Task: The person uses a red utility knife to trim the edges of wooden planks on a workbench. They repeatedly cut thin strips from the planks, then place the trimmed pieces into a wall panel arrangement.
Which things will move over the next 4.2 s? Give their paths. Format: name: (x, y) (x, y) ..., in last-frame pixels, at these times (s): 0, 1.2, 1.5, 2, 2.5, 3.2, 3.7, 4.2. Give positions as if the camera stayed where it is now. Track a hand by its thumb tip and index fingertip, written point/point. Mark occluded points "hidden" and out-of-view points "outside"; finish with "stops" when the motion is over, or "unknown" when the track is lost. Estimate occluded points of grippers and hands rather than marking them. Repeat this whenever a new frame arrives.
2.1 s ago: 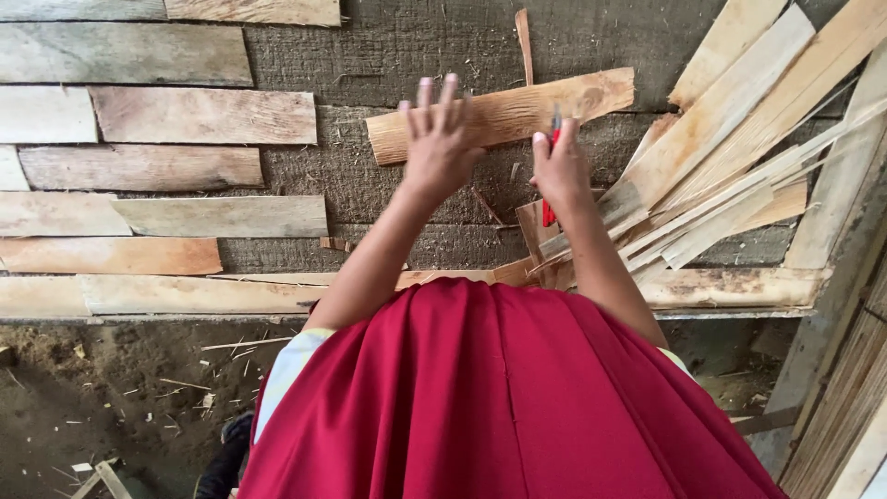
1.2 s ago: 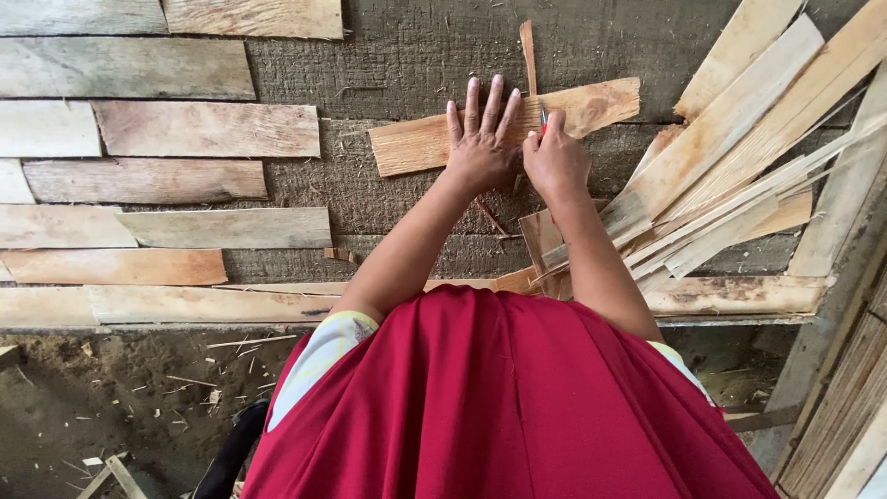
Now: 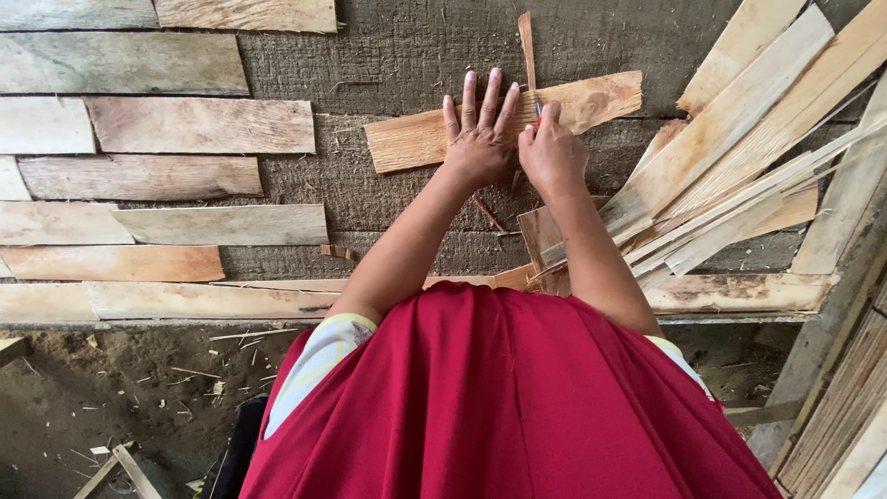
red utility knife: (545, 150) (547, 149) (547, 148) (549, 145) (548, 155) (554, 198) (546, 140) (546, 135)
left hand: (519, 138)/(516, 86) (517, 136)/(518, 86) (519, 137)/(519, 86) (526, 137)/(522, 88) (525, 137)/(518, 87) (529, 138)/(521, 88) (517, 139)/(521, 90) (500, 137)/(519, 93)
right hand: (532, 128)/(551, 111) (534, 127)/(555, 111) (535, 126)/(550, 116) (538, 130)/(551, 112) (524, 142)/(549, 126) (540, 184)/(557, 165) (534, 124)/(552, 105) (528, 126)/(550, 108)

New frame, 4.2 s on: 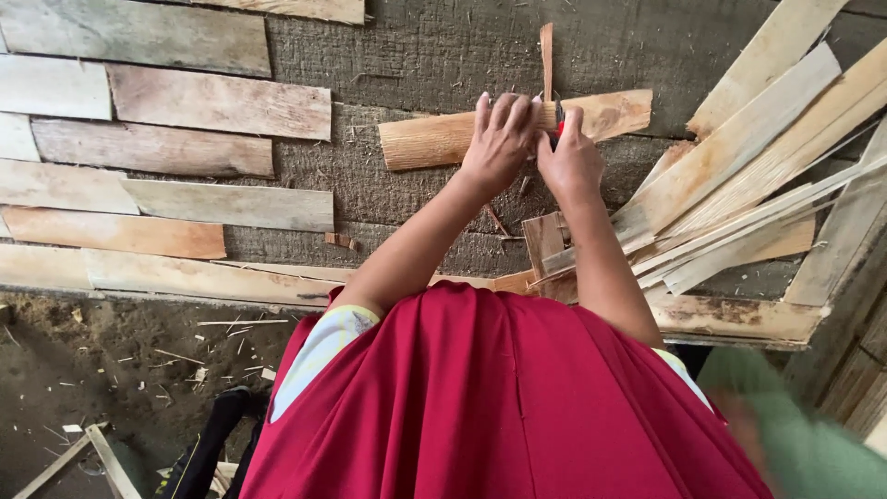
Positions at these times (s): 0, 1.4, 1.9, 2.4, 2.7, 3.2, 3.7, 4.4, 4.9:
red utility knife: (560, 144) (604, 221) (594, 170) (594, 161) (592, 184) (591, 213) (595, 158) (592, 159) (596, 171)
left hand: (515, 143)/(537, 101) (503, 164)/(538, 100) (567, 145)/(565, 96) (563, 141)/(567, 97) (567, 146)/(565, 96) (566, 149)/(563, 96) (564, 144)/(567, 98) (561, 142)/(568, 98) (568, 151)/(564, 98)
right hand: (543, 134)/(566, 118) (588, 194)/(604, 185) (574, 160)/(595, 143) (568, 153)/(594, 134) (570, 175)/(593, 152) (566, 200)/(593, 181) (569, 150)/(598, 129) (569, 149)/(599, 126) (569, 164)/(602, 134)

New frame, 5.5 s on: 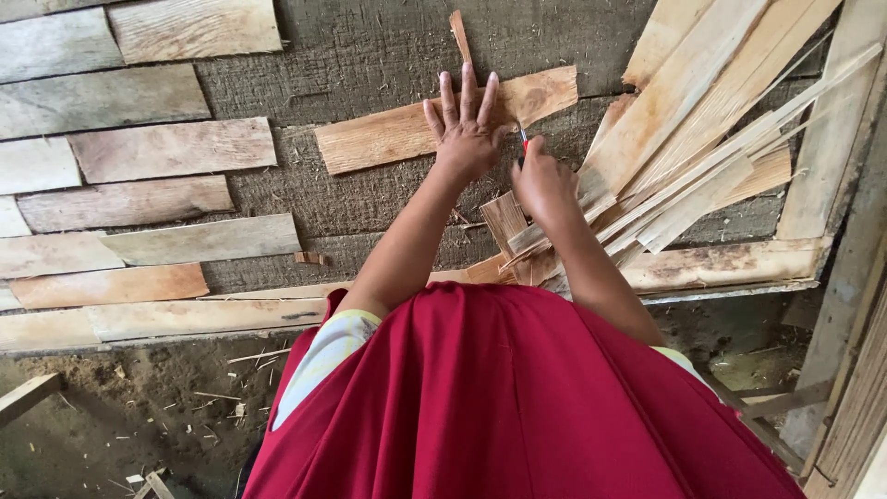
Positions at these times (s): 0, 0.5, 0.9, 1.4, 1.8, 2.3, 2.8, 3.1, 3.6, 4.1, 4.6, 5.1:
orange-brown wood veneer plank: (445, 121) (446, 119) (445, 121) (445, 120) (449, 119) (449, 120) (448, 118) (437, 127) (420, 142) (413, 182) (448, 246) (425, 209)
red utility knife: (534, 169) (530, 135) (529, 127) (530, 151) (533, 165) (533, 170) (549, 200) (537, 223) stops
left hand: (507, 121)/(492, 73) (505, 125)/(493, 73) (502, 122)/(494, 73) (506, 124)/(491, 73) (508, 125)/(494, 73) (505, 125)/(494, 73) (505, 126)/(497, 71) (494, 137)/(506, 96) (511, 125)/(506, 123) (508, 155)/(508, 163) (521, 192)/(526, 201) (509, 159)/(512, 150)
right hand: (515, 164)/(536, 143) (511, 132)/(539, 97) (510, 125)/(534, 96) (513, 146)/(534, 118) (513, 158)/(533, 142) (520, 167)/(535, 148) (531, 198)/(551, 185) (555, 128)/(562, 111) (524, 128)/(524, 122) (580, 182)/(565, 159) (539, 228)/(537, 201) (522, 185)/(518, 163)

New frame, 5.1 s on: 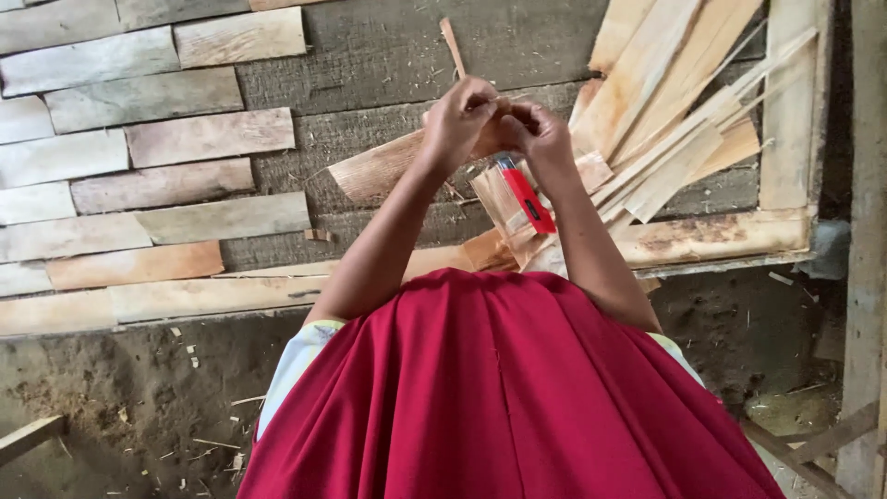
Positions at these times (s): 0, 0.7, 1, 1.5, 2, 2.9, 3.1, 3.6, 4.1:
orange-brown wood veneer plank: (423, 152) (485, 0) outside outside outside outside outside outside outside
left hand: (494, 106)/(495, 98) (435, 30)/outside (421, 22)/outside (423, 14)/outside (424, 9)/outside (423, 8)/outside (423, 7)/outside (422, 7)/outside (392, 17)/outside
right hand: (504, 120)/(501, 106) outside outside outside outside outside outside outside outside

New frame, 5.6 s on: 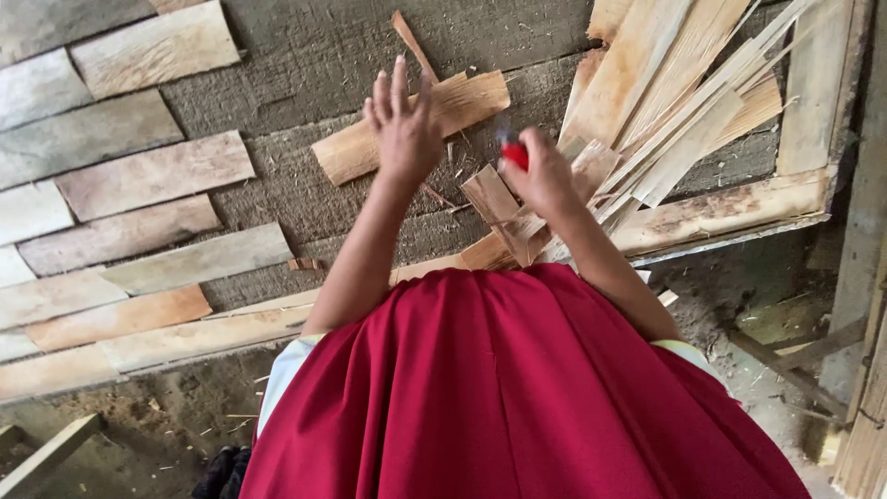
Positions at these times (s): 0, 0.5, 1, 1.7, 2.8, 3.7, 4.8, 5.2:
orange-brown wood veneer plank: (412, 126) (409, 131) (408, 131) (403, 128) (411, 127) (421, 146) outside outside
red utility knife: (518, 157) (507, 134) (498, 129) (500, 140) (515, 180) (528, 173) (540, 183) (540, 183)
left hand: (430, 125)/(424, 71) (474, 116)/(436, 69) (475, 115)/(444, 69) (477, 133)/(453, 69) (473, 117)/(459, 67) (467, 114)/(448, 119) (331, 3)/outside outside
right hand: (508, 162)/(519, 151) (492, 118)/(490, 119) (478, 104)/(487, 104) (475, 105)/(486, 102) (500, 160)/(503, 165) (493, 79)/(493, 98) outside outside

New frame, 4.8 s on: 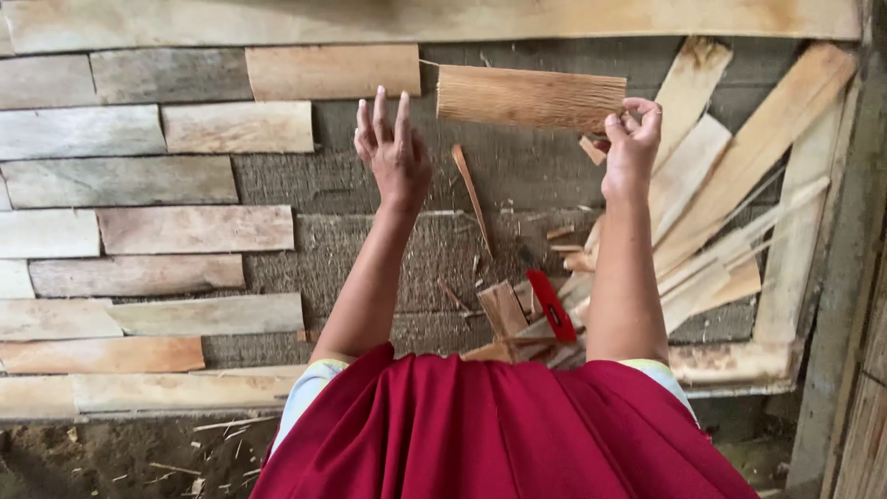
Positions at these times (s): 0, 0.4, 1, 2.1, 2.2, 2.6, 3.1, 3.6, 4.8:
orange-brown wood veneer plank: (531, 98) (518, 70) (507, 65) stops
left hand: (409, 130)/(406, 95) (416, 103)/(413, 71) (429, 104)/(428, 76) (430, 106)/(426, 76) (429, 104)/(428, 80) (425, 104)/(428, 79) (425, 100)/(428, 79) (427, 102)/(429, 81) (446, 113)/(431, 76)
right hand: (612, 117)/(629, 107) (598, 80)/(609, 67) (581, 73)/(589, 63) (577, 72)/(588, 60) (578, 71)/(589, 58) (577, 75)/(586, 61) (577, 73)/(593, 60) (576, 73)/(589, 59) (418, 38)/(419, 36)

